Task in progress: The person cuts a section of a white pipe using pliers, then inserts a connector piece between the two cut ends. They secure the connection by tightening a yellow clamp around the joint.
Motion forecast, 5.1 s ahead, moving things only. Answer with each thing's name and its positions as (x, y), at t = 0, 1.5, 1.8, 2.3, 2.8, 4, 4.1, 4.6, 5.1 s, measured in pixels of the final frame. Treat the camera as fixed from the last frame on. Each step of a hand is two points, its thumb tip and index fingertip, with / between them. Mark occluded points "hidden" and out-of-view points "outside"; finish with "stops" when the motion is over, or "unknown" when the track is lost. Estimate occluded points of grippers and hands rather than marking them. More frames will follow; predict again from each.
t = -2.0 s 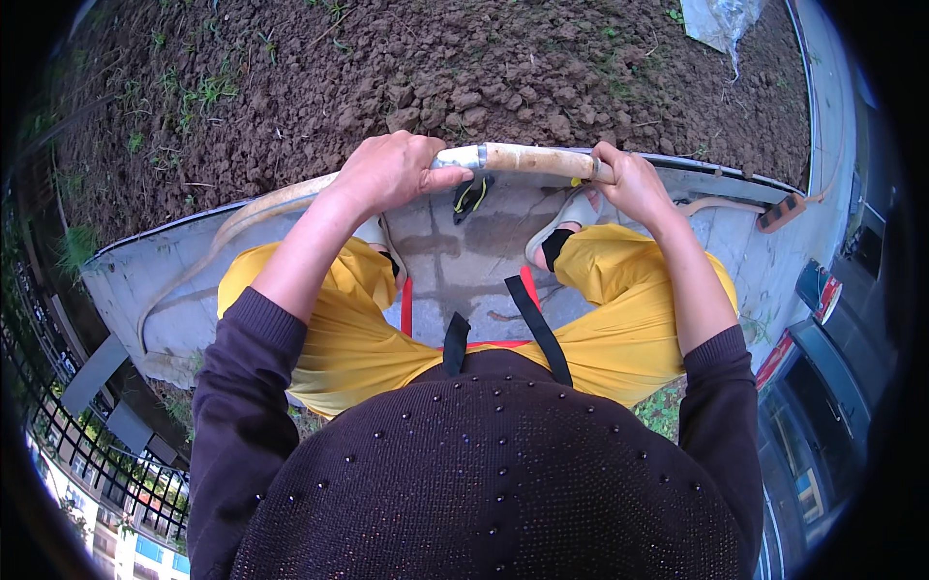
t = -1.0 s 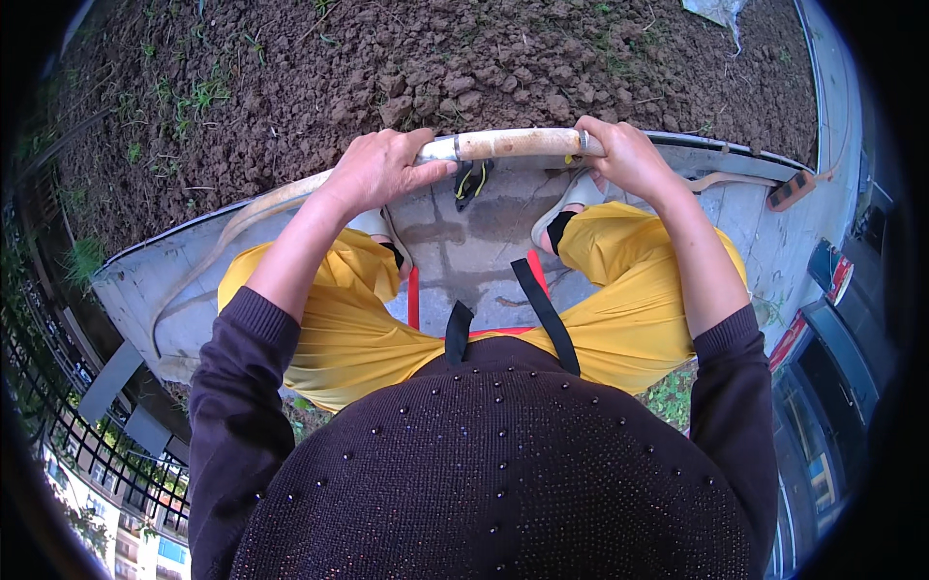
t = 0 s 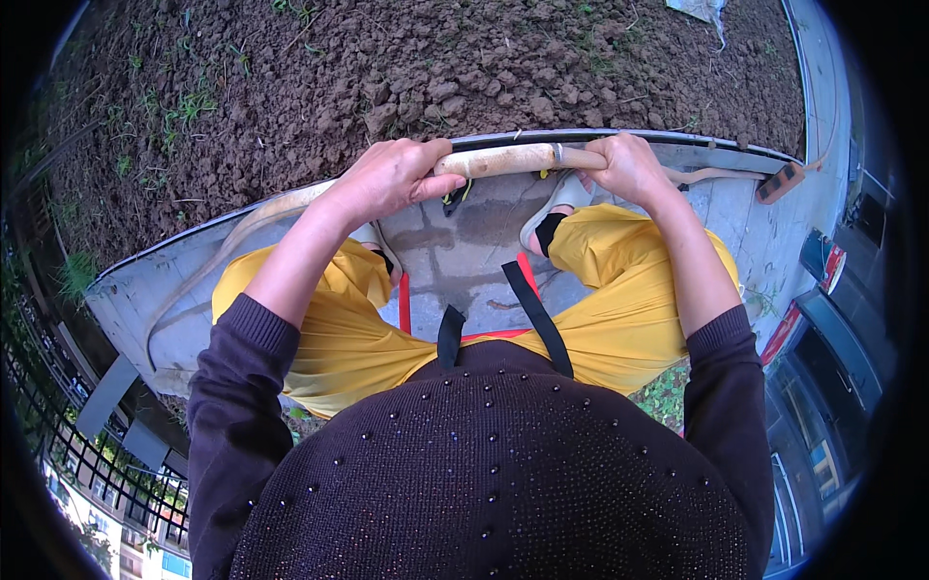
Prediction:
beige hose with connector joint: (470, 164) (469, 150) (464, 130) (434, 136) (436, 146) (454, 188) (459, 205) (466, 157) (459, 167)
metal hose clamp with yellow key: (557, 157) (524, 148) (516, 114) (527, 113) hidden (615, 165) (614, 175) hidden hidden
left hand: (467, 183)/(434, 167) (456, 161)/(456, 151) (467, 158)/(459, 136) (405, 177)/(398, 164) (416, 177)/(409, 159) (391, 206)/(391, 196) (391, 214)/(390, 204) (383, 177)/(382, 171) (452, 197)/(424, 170)
right hand: (582, 166)/(587, 168) (543, 164)/(550, 159) (526, 139)/(535, 134) (532, 137)/(537, 130) (457, 165)/(448, 119) (466, 204)/(482, 179) (469, 213)/(482, 190) (473, 181)/(471, 147) (450, 189)/(463, 160)

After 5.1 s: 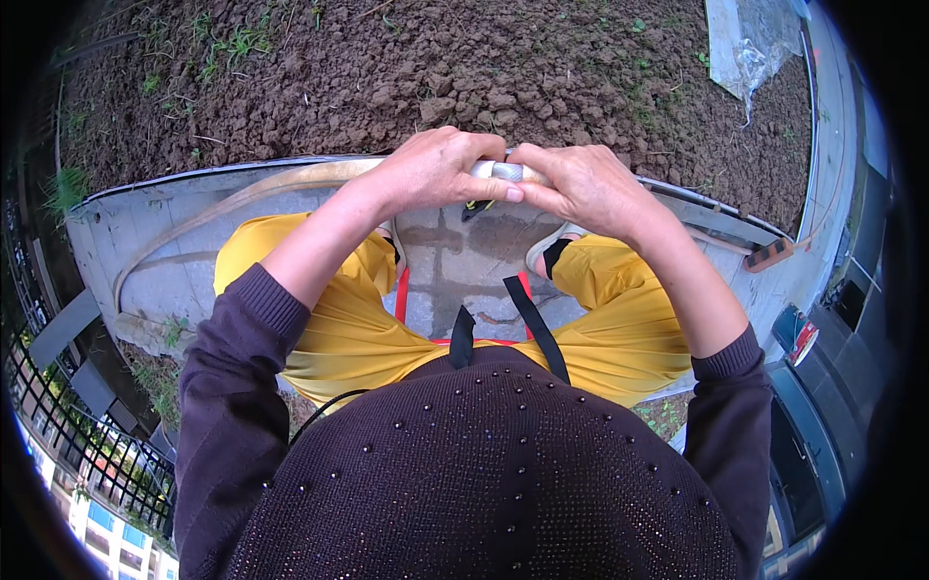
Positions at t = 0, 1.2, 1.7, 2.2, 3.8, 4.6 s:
beige hose with connector joint: (523, 173) (539, 194) (523, 177) (491, 166) (497, 153) (488, 171)
left hand: (511, 198)/(484, 167) (529, 198)/(515, 188) (493, 192)/(489, 170) (473, 184)/(484, 158) (447, 159)/(445, 157) (438, 174)/(440, 167)
right hand: (515, 190)/(526, 168) (528, 222)/(529, 172) (516, 195)/(517, 157) (499, 183)/(507, 159) (503, 167)/(508, 158) (490, 174)/(504, 177)

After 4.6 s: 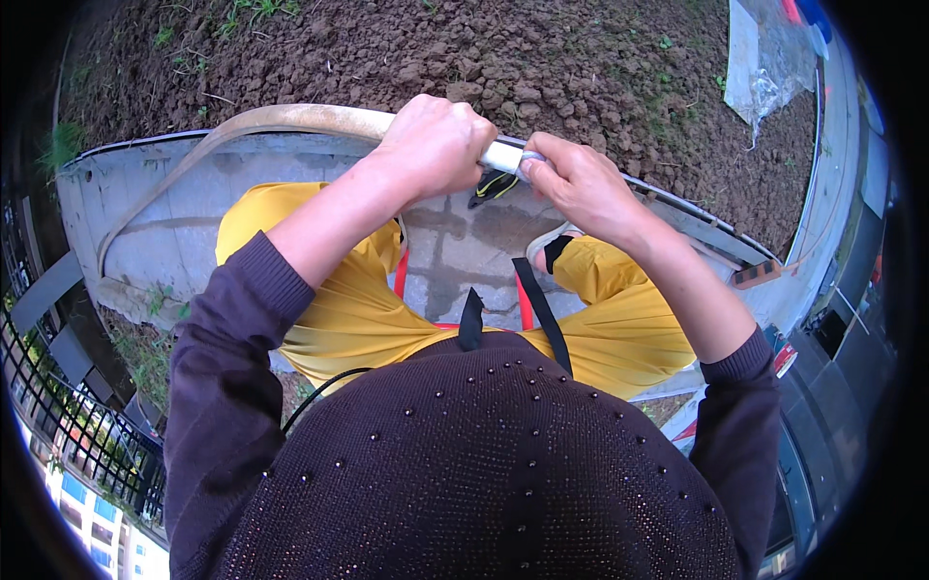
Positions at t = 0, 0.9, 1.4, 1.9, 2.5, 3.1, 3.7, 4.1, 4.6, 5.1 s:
beige hose with connector joint: (520, 161) (521, 167) (549, 153) (520, 166) (509, 154) (508, 153) (519, 129) (512, 95) (510, 89) (521, 120)
metal hose clamp with yellow key: hidden hidden hidden hidden hidden hidden hidden (577, 104) (574, 94) (575, 126)
left hand: (468, 157)/(469, 151) (483, 173)/(476, 163) (496, 152)/(478, 146) (489, 171)/(478, 160) (425, 172)/(421, 149) (440, 149)/(436, 143) (449, 146)/(437, 119) (454, 117)/(442, 93) (454, 109)/(451, 87) (476, 137)/(475, 115)
right hand: (524, 163)/(533, 169) (513, 188)/(545, 167) (566, 182)/(590, 156) (547, 198)/(562, 170) (548, 196)/(565, 169) (546, 185)/(565, 162) (562, 177)/(574, 129) (516, 526)/(508, 532) (594, 471)/(587, 434) (593, 148)/(585, 140)

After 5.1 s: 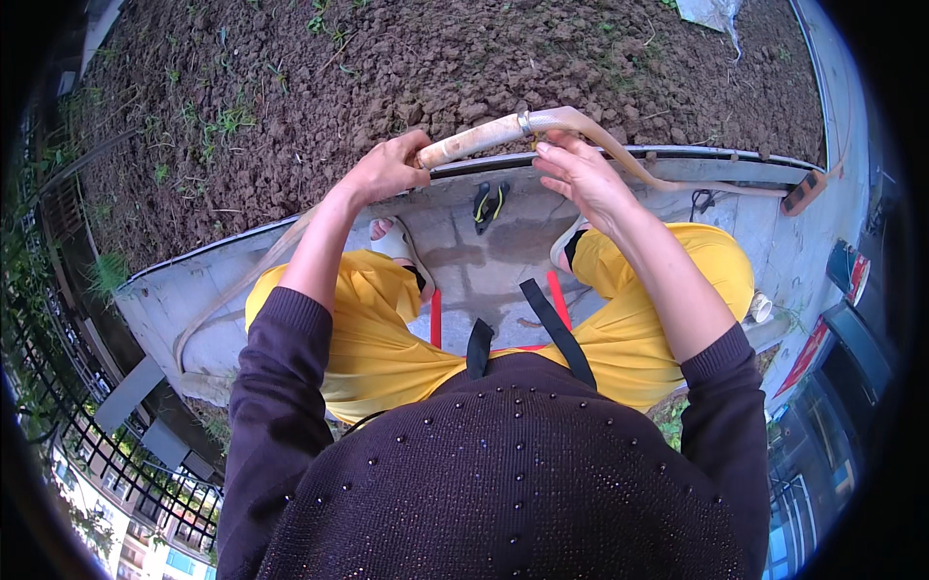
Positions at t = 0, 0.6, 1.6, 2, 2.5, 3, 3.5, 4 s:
left hand: (430, 178)/(427, 155) (469, 167)/(459, 150) (471, 166)/(462, 153) (471, 166)/(460, 152) (473, 167)/(464, 163) (472, 162)/(469, 167) (473, 154)/(454, 146) (471, 159)/(452, 152)
right hand: (540, 143)/(541, 134) (517, 145)/(510, 144) (522, 138)/(516, 138) (526, 136)/(517, 135) (524, 136)/(514, 137) (531, 140)/(522, 128) (523, 135)/(509, 134) (521, 147)/(512, 144)

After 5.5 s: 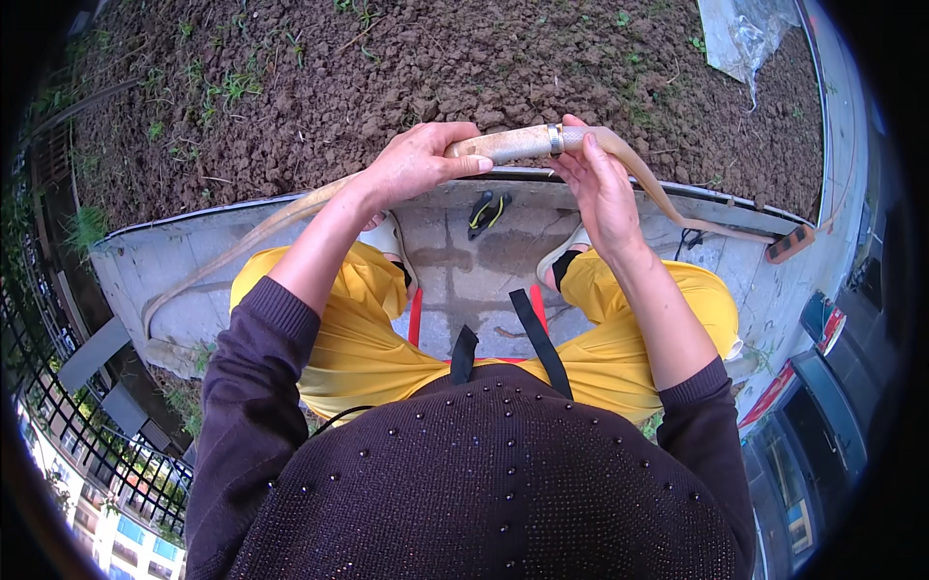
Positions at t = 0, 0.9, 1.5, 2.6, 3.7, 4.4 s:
beige hose with connector joint: (501, 146) (500, 149) (495, 147) (509, 132) (497, 179) (506, 155)
metal hose clamp with yellow key: (556, 141) (564, 138) (566, 134) (584, 122) (569, 181) (569, 147)
left hand: (491, 166)/(474, 161) (463, 193)/(469, 158) (441, 146)/(462, 141) (461, 162)/(444, 151) (436, 190)/(422, 182) (477, 178)/(465, 160)
right hand: (594, 130)/(563, 118) (609, 124)/(575, 119) (607, 122)/(574, 119) (599, 130)/(582, 146) (587, 155)/(599, 183) (620, 130)/(627, 134)

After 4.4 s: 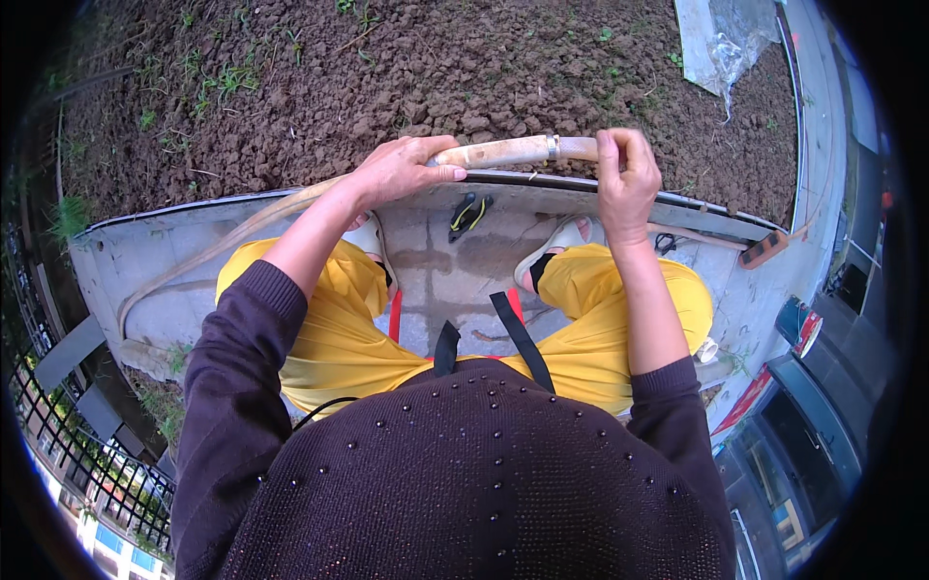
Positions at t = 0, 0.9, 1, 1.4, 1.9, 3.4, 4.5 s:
beige hose with connector joint: (493, 154) (504, 159) (505, 159) (508, 163) (509, 167) (491, 157) (500, 147)
metal hose clamp with yellow key: (553, 148) (568, 156) (569, 154) (571, 160) (574, 165) (574, 151) (587, 143)
left hand: (465, 175)/(453, 160) (475, 175)/(458, 181) (474, 174)/(456, 184) (477, 179)/(460, 187) (474, 185)/(464, 192) (450, 183)/(431, 190) (452, 174)/(441, 175)
right hand: (601, 133)/(606, 137) (575, 159)/(557, 139) (562, 173)/(550, 153) (562, 179)/(547, 173) (566, 185)/(544, 179) (578, 182)/(563, 166) (606, 147)/(572, 143)

